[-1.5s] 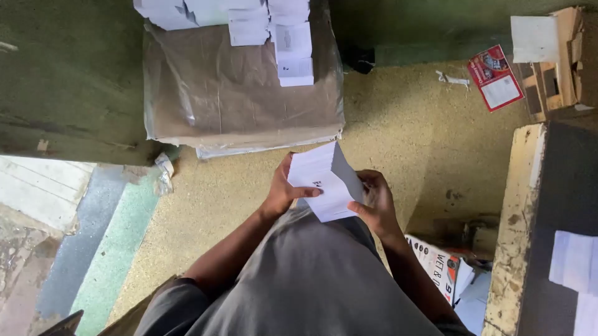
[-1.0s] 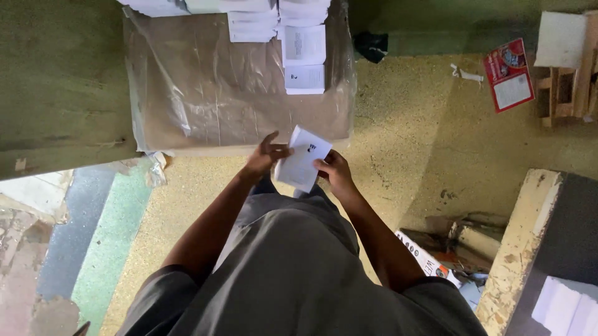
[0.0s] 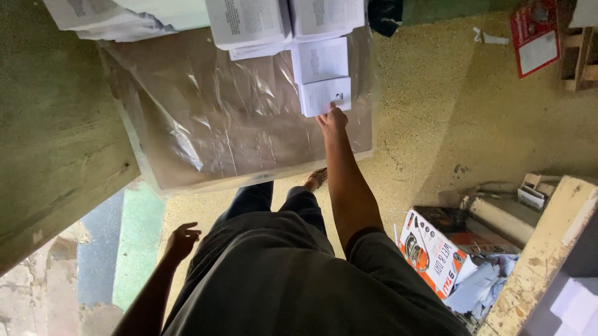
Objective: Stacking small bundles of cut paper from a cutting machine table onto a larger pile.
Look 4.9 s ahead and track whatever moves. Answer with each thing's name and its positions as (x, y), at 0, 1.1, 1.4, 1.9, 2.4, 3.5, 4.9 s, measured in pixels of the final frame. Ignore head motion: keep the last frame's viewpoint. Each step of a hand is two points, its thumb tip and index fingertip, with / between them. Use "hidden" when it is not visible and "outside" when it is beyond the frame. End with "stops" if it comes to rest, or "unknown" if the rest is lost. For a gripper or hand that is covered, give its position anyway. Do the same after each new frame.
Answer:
left hand: (196, 235)/(198, 225) (392, 222)/(390, 212) (485, 320)/(492, 319) outside outside outside outside
right hand: (331, 104)/(329, 106) (398, 318)/(396, 317) outside outside outside outside outside

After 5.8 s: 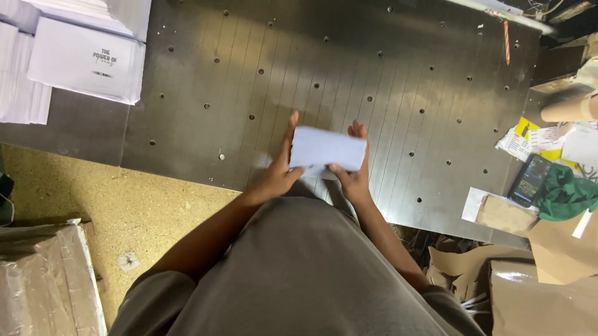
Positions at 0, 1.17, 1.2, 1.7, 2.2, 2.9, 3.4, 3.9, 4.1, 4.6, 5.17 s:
white paper bundle printed "The Power of Focus": (327, 151) (325, 143) (321, 153) (323, 121) (319, 154) (318, 150) (320, 156) (324, 155) (322, 157) (309, 152) (306, 136)
left hand: (301, 165)/(294, 116) (296, 162)/(285, 109) (292, 166)/(284, 114) (305, 142)/(285, 99) (299, 164)/(286, 115) (296, 168)/(284, 121) (296, 174)/(285, 123) (297, 169)/(288, 115) (300, 171)/(286, 124) (273, 164)/(280, 128) (283, 154)/(270, 144)
right hand: (328, 162)/(365, 126) (324, 164)/(357, 122) (319, 169)/(357, 121) (319, 134)/(339, 119) (322, 169)/(351, 124) (318, 171)/(349, 127) (319, 177)/(344, 143) (321, 166)/(342, 147) (317, 174)/(337, 146) (305, 163)/(309, 148) (284, 146)/(277, 144)

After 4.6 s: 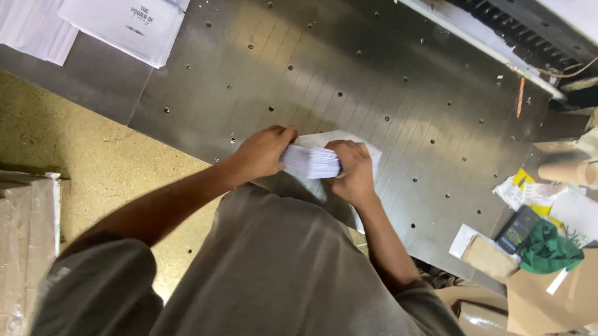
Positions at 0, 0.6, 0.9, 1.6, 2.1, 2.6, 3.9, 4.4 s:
white paper bundle printed "The Power of Focus": (322, 159) (322, 144) (317, 144) (277, 119) (273, 124) (278, 108) outside outside
left hand: (282, 163)/(297, 130) (293, 156)/(283, 144) (289, 155)/(277, 144) (262, 124)/(258, 110) (268, 123)/(262, 104) (245, 121)/(247, 84) outside outside
right hand: (316, 168)/(324, 154) (299, 148)/(293, 144) (297, 151)/(287, 142) (274, 127)/(296, 106) (297, 122)/(287, 114) (286, 122)/(314, 111) outside/(381, 4) outside/(381, 6)

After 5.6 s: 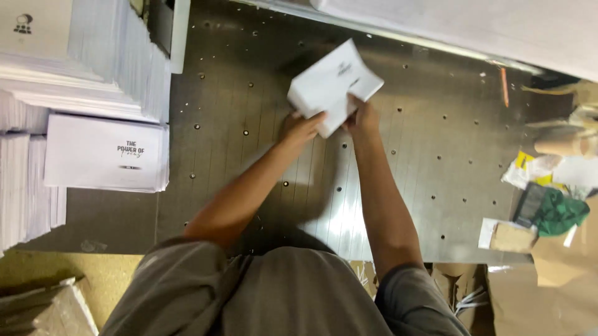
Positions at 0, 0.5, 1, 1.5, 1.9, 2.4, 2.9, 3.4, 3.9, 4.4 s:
white paper bundle printed "The Power of Focus": (335, 87) (319, 190) (310, 200) (308, 193) (312, 195) (324, 161) (315, 134) (330, 55) (328, 57) (325, 60)
left hand: (331, 110)/(313, 109) (298, 192)/(290, 164) (296, 195)/(290, 175) (289, 187)/(286, 180) (295, 188)/(288, 172) (332, 194)/(312, 184) (311, 154)/(281, 141) (311, 48)/(307, 55) (310, 49)/(304, 52) (303, 74)/(300, 81)
right hand: (348, 91)/(353, 94) (323, 197)/(343, 169) (307, 201)/(326, 186) (305, 199)/(305, 182) (309, 200)/(310, 182) (339, 162)/(336, 158) (326, 157)/(330, 153) (345, 63)/(345, 66) (345, 62)/(342, 67) (346, 80)/(344, 89)

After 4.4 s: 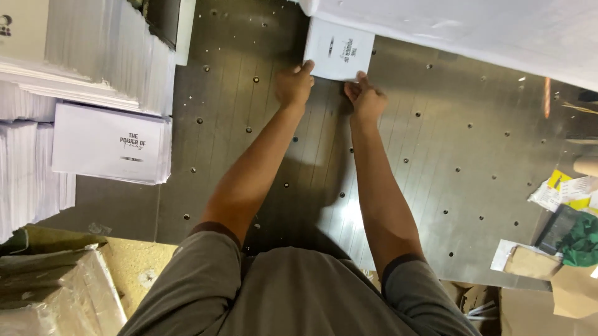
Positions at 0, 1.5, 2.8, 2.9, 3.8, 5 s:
white paper bundle printed "The Power of Focus": (337, 49) (334, 42) (351, 22) (351, 22) (351, 22) (339, 23)
left hand: (314, 63)/(311, 71) (318, 31)/(305, 8) (219, 227)/(224, 239) (217, 230)/(229, 242) (223, 224)/(228, 240) (190, 222)/(174, 237)
right hand: (362, 73)/(359, 82) (344, 67)/(363, 52) (485, 256)/(466, 270) (485, 255)/(466, 269) (489, 257)/(463, 268) (345, 60)/(335, 50)

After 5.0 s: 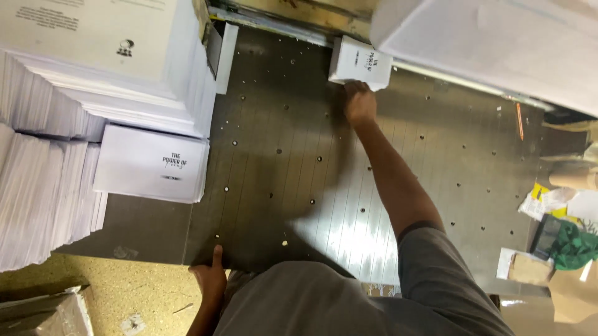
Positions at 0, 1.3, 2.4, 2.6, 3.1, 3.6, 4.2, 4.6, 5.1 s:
white paper bundle printed "The Power of Focus": (361, 64) (244, 286) (329, 301) (330, 302) (321, 277) (295, 267) outside outside outside
left hand: (219, 245)/(197, 264) (250, 278)/(237, 265) (311, 269)/(288, 255) (306, 269)/(275, 248) (305, 245)/(290, 234) (286, 227)/(279, 213) outside outside outside
right hand: (356, 95)/(346, 87) (265, 248)/(262, 215) (333, 245)/(316, 224) (328, 247)/(309, 216) (321, 246)/(319, 221) (307, 241)/(301, 216) outside outside outside

